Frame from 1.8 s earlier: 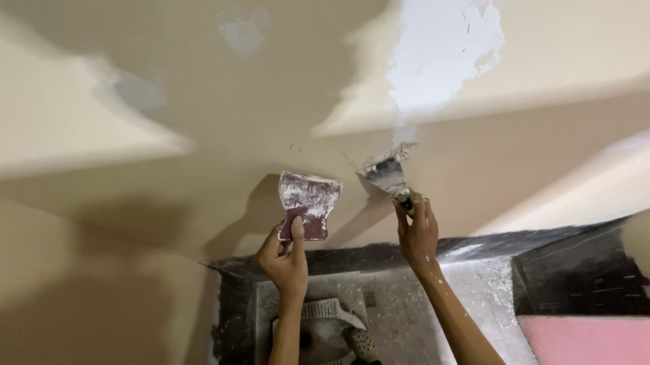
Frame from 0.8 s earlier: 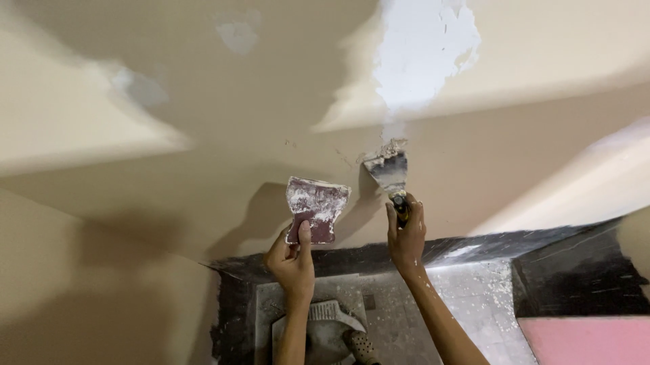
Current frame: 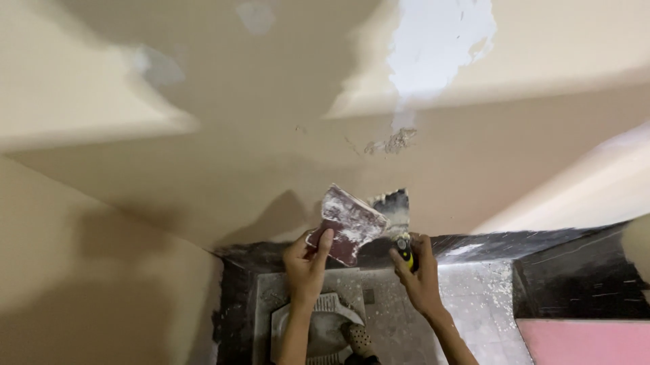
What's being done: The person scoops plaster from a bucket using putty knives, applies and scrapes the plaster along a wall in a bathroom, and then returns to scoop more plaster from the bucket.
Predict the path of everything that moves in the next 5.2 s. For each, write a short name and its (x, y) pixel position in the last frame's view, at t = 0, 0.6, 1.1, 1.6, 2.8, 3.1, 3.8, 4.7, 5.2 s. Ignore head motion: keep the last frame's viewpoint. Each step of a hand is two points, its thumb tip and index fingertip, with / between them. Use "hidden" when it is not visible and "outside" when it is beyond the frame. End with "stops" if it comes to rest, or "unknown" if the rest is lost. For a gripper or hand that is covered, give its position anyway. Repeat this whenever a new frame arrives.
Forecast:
maroon plastic plaster scraper: (344, 225) (350, 242) (356, 250) (325, 250) (319, 220) (338, 229) (358, 249) (353, 253) (352, 243)
metal putty knife with black and yellow handle: (399, 229) (392, 265) (386, 264) (401, 245) (389, 179) (389, 198) (391, 269) (391, 275) (402, 255)
left hand: (328, 236)/(332, 237) (332, 250)/(334, 260) (353, 267)/(350, 260) (319, 262)/(318, 256) (311, 234)/(308, 225) (321, 239)/(326, 240) (339, 255)/(342, 266) (333, 256)/(338, 262) (346, 257)/(346, 253)
right hand: (392, 251)/(404, 245) (396, 283)/(406, 272) (381, 288)/(382, 282) (400, 272)/(400, 256) (399, 197)/(407, 182) (392, 222)/(405, 210) (397, 287)/(404, 271) (395, 291)/(401, 275) (411, 279)/(396, 282)

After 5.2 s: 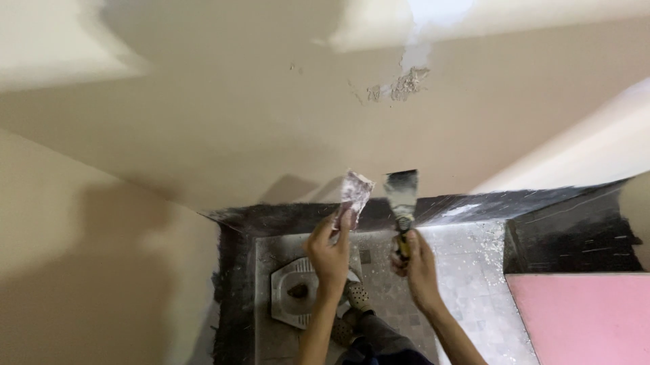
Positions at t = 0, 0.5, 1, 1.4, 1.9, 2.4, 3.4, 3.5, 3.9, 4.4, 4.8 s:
maroon plastic plaster scraper: (351, 202) (345, 190) (308, 170) (309, 175) (331, 186) (445, 238) (530, 258) (530, 252) (607, 271) outside outside
metal putty knife with black and yellow handle: (403, 213) (376, 206) (400, 142) (390, 136) (423, 159) (479, 255) (506, 290) (511, 283) (631, 337) outside outside
left hand: (345, 216)/(345, 212) (341, 210)/(335, 198) (302, 186)/(298, 178) (303, 192)/(300, 184) (322, 200)/(320, 194) (432, 241)/(428, 241) (520, 257)/(509, 256) (521, 251)/(509, 250) (597, 266)/(589, 266) outside outside
right hand: (412, 236)/(396, 241) (389, 224)/(364, 228) (408, 166)/(424, 145) (401, 162)/(412, 144) (430, 184)/(442, 173) (471, 282)/(485, 274) (500, 304)/(515, 293) (507, 301)/(522, 293) (610, 346)/(626, 355) outside outside

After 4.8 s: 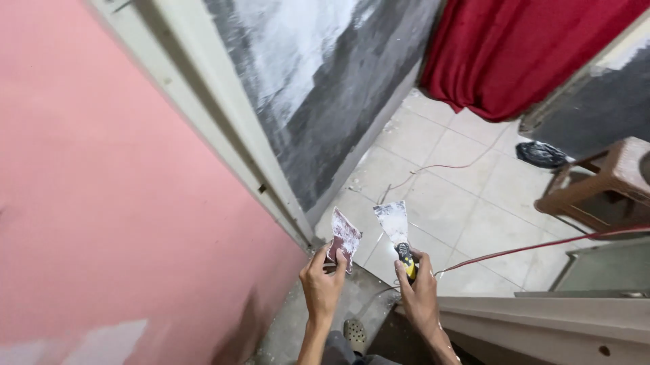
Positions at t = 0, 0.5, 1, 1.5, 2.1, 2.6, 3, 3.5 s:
maroon plastic plaster scraper: (343, 240) (421, 136) (501, 119) (620, 103) outside outside outside outside
metal putty knife with black and yellow handle: (399, 239) (454, 172) (521, 177) (621, 163) outside outside outside outside
left hand: (338, 251)/(335, 244) (415, 142)/(411, 136) (494, 117)/(496, 114) (614, 98)/(611, 99) outside outside outside outside
right hand: (399, 262)/(408, 255) (441, 185)/(456, 186) (498, 179)/(513, 190) (599, 162)/(614, 173) outside outside outside outside

